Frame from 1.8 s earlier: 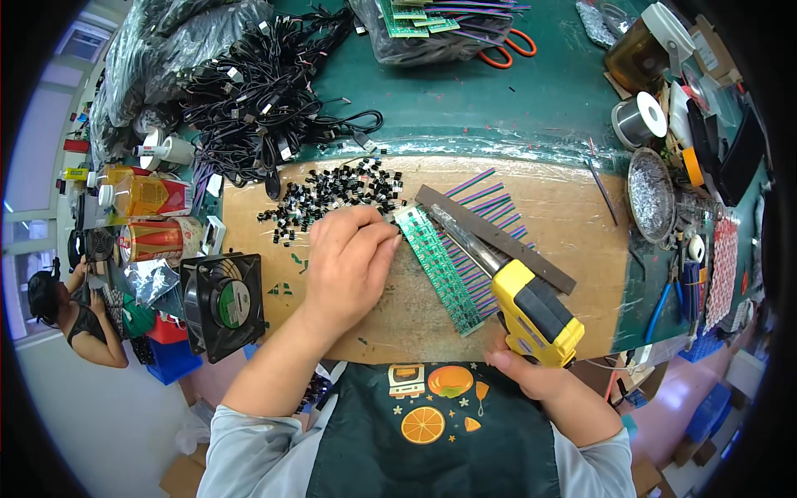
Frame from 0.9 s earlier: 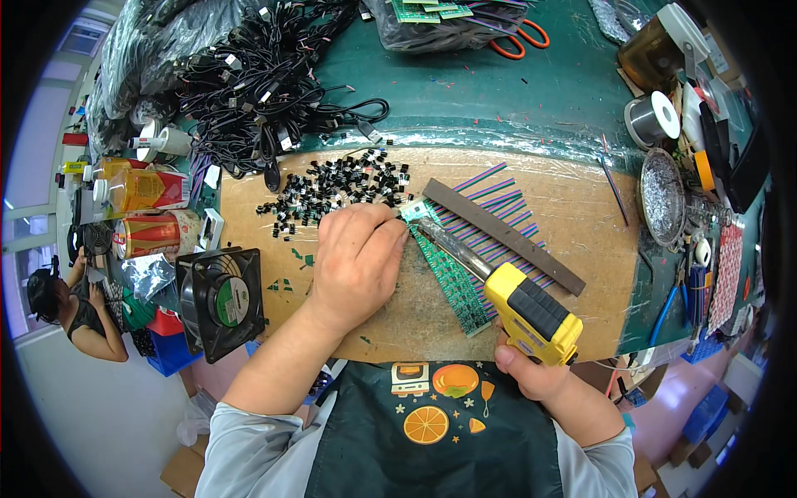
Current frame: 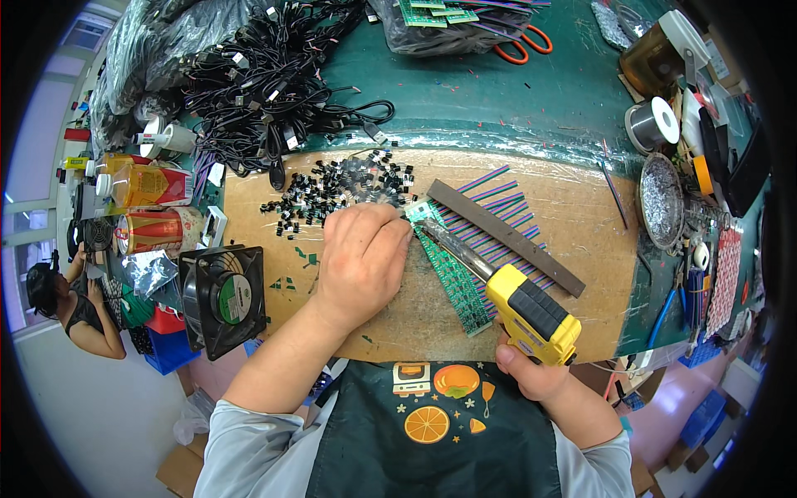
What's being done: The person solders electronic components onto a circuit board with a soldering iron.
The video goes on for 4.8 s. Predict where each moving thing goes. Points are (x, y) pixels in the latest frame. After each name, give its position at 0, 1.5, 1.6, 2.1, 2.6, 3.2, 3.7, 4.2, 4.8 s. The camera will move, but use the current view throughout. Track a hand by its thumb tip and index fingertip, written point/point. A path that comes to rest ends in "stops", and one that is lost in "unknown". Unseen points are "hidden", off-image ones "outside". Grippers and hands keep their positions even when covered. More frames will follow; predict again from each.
yellow soldering gun: (524, 308) (546, 312) (538, 312) (526, 306) (533, 304) (691, 293) (629, 306) (597, 314) (536, 326)
right hand: (492, 353)/(495, 327) (503, 363)/(510, 315) (500, 361)/(505, 323) (493, 351)/(497, 325) (499, 353)/(506, 316) (657, 305)/(667, 281) (583, 334)/(595, 286) (542, 350)/(559, 296) (467, 365)/(478, 336)

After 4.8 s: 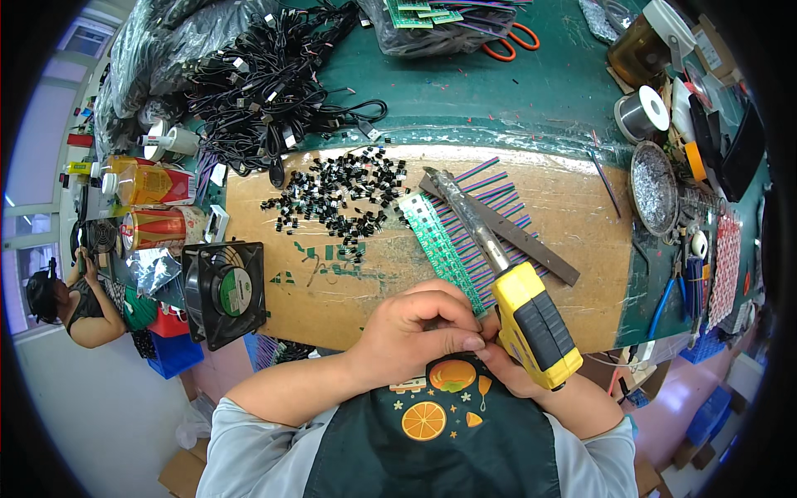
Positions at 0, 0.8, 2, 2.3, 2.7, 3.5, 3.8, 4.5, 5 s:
yellow soldering gun: (532, 316) (533, 295) (522, 308) stops
small black connector: hidden (479, 340) (407, 226) stops
left hand: (474, 345)/(470, 332) (463, 347)/(469, 336) (401, 235)/(398, 228) unknown
right hand: (464, 356)/(474, 327) (481, 345)/(482, 337) (489, 354)/(494, 320) (489, 353)/(494, 323) (489, 351)/(492, 326) (493, 356)/(497, 320) (495, 356)/(498, 315) stops

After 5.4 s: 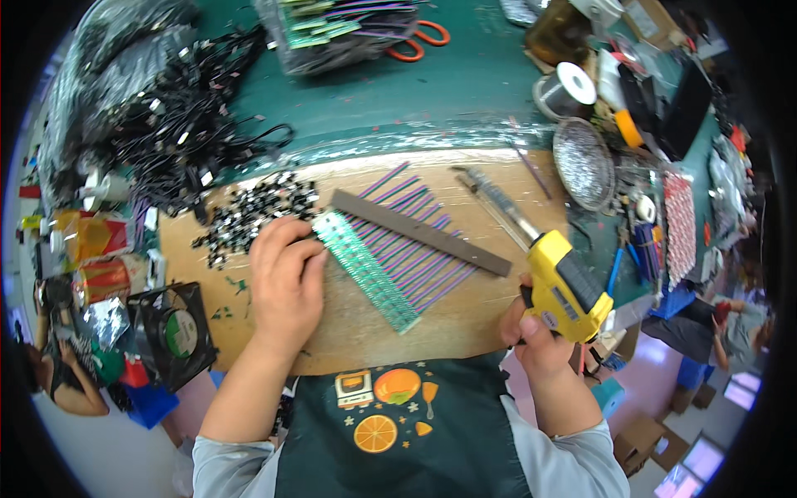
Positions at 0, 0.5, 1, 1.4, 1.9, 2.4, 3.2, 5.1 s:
yellow soldering gun: (564, 279) (615, 266) (556, 282) (515, 296) (395, 308) (388, 302) (491, 319) (478, 319)
left hand: (318, 254)/(315, 249) (281, 258)/(278, 252) (289, 287)/(282, 280) (301, 296)/(299, 292) (379, 350)/(385, 346) (370, 342)/(374, 335) (327, 260)/(323, 253) (335, 263)/(330, 256)
right hand: (517, 322)/(517, 275) (576, 293)/(578, 256) (512, 322)/(515, 271) (466, 341)/(472, 330) (405, 362)/(407, 294) (402, 352)/(402, 289) (451, 371)/(455, 355) (445, 367)/(445, 331)

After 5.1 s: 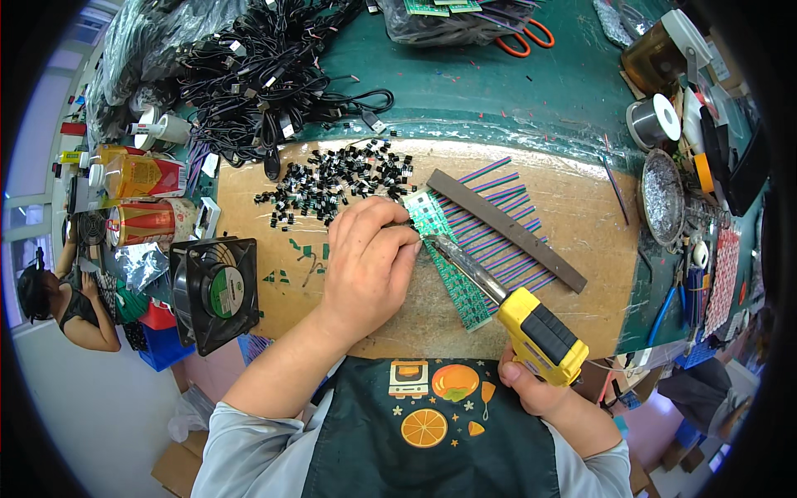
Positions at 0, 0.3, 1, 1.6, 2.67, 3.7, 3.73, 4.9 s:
yellow soldering gun: (537, 329) (538, 331) (638, 318) (662, 306) (518, 319) (552, 315) (555, 316) (535, 335)
left hand: (411, 246)/(410, 238) (410, 247)/(409, 238) (400, 246)/(400, 240) (355, 231)/(351, 224) (463, 362)/(484, 351) (457, 337)/(463, 330) (450, 326)/(455, 319) (415, 256)/(416, 248)
right hand: (496, 371)/(502, 334) (495, 374)/(503, 338) (593, 348)/(605, 303) (624, 328)/(630, 288) (481, 361)/(491, 317) (491, 355)/(496, 345) (493, 356)/(499, 346) (495, 378)/(503, 344)

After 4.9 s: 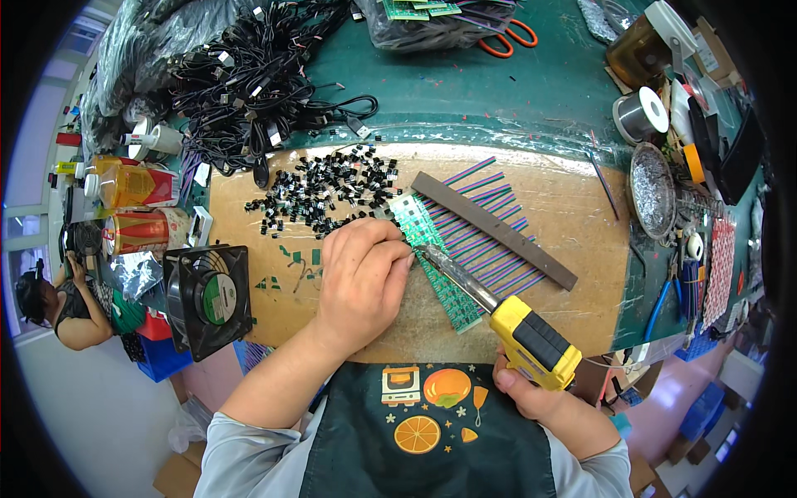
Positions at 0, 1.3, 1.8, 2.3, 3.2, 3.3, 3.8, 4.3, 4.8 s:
yellow soldering gun: (528, 335) (538, 335) (534, 336) (639, 318) (626, 308) (617, 314) (526, 331) (504, 335) (490, 327)
right hand: (489, 379)/(496, 345) (495, 380)/(502, 343) (492, 379)/(500, 346) (594, 350)/(603, 303) (581, 342)/(587, 291) (566, 347)/(576, 294) (479, 366)/(493, 316) (458, 377)/(466, 325) (462, 373)/(465, 325)

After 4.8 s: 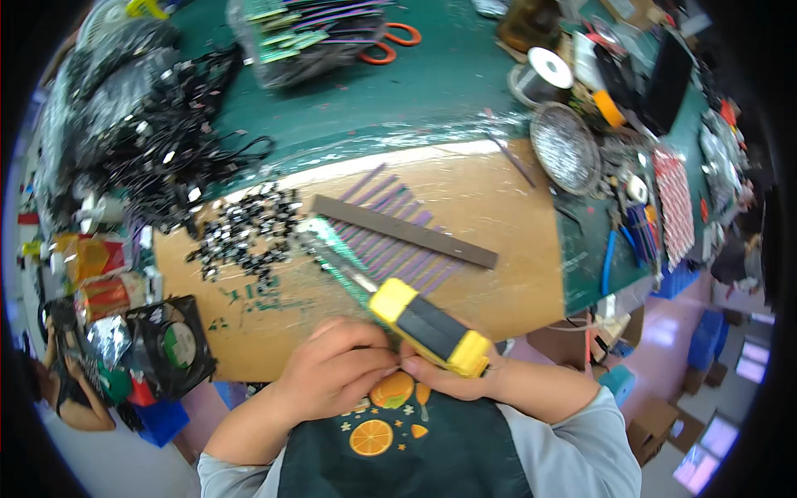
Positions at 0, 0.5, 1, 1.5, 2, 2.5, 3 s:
yellow soldering gun: (420, 321) (409, 312) (363, 250) (369, 260) (402, 249) (444, 273) (498, 267)
left hand: (388, 368)/(391, 358) (408, 396)/(413, 380) (374, 374)/(377, 368) (377, 378)/(381, 371) (400, 373)/(403, 363) (415, 389)/(422, 379) (328, 294)/(321, 286)
right hand: (405, 370)/(395, 325) (436, 386)/(418, 282) (541, 357)/(539, 347) (514, 355)/(532, 335) (512, 388)/(505, 383) (433, 353)/(420, 296) (479, 331)/(448, 269)

